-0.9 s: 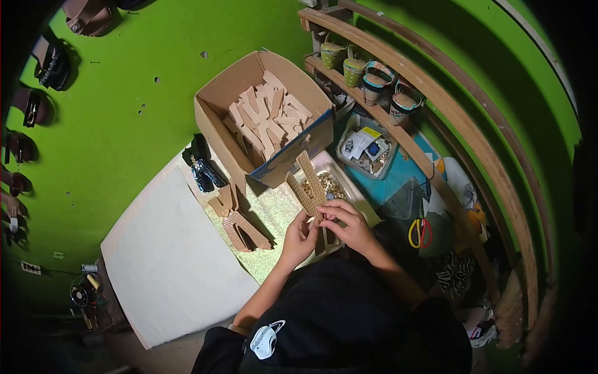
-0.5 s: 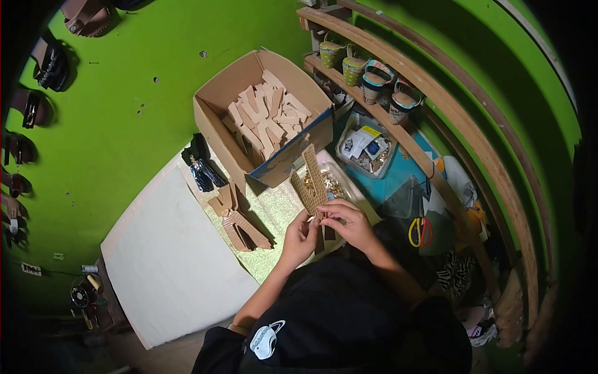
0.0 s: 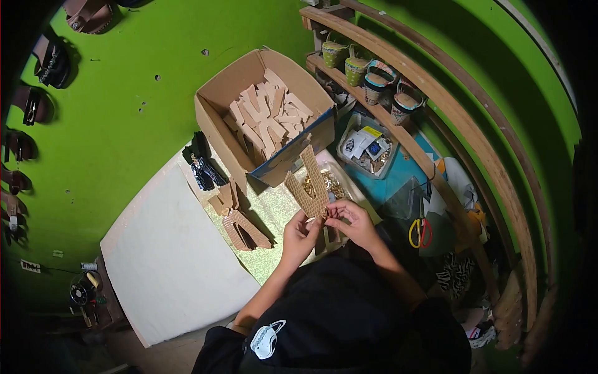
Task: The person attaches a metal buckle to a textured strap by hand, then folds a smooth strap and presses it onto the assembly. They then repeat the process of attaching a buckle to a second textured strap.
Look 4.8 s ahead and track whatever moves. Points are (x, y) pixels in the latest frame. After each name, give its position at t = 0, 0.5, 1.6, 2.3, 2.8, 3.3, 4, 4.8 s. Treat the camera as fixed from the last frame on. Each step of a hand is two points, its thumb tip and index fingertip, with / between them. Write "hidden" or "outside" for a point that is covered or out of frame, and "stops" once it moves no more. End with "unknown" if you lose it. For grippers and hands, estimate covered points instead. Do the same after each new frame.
left hand: (320, 220)/(320, 212) (320, 222)/(317, 212) (325, 227)/(321, 211) (328, 225)/(321, 223) (327, 227)/(322, 224) (321, 225)/(318, 221) (315, 217)/(318, 209) (308, 213)/(311, 210)
right hand: (328, 224)/(327, 206) (328, 225)/(327, 211) (330, 216)/(328, 198) (325, 217)/(326, 203) (326, 214)/(327, 203) (321, 219)/(323, 207) (337, 203)/(330, 198) (327, 219)/(326, 206)

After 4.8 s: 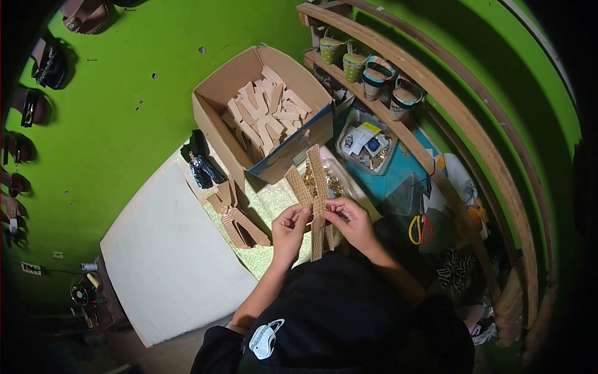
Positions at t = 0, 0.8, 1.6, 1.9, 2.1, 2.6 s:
left hand: (307, 210)/(310, 206) (310, 208)/(311, 208) (312, 207)/(315, 206) (312, 207)/(316, 205) (317, 210)/(318, 206) (330, 233)/(319, 206)
right hand: (326, 216)/(325, 202) (325, 217)/(331, 211) (325, 219)/(335, 200) (325, 217)/(341, 194) (326, 217)/(334, 192) (328, 216)/(328, 198)

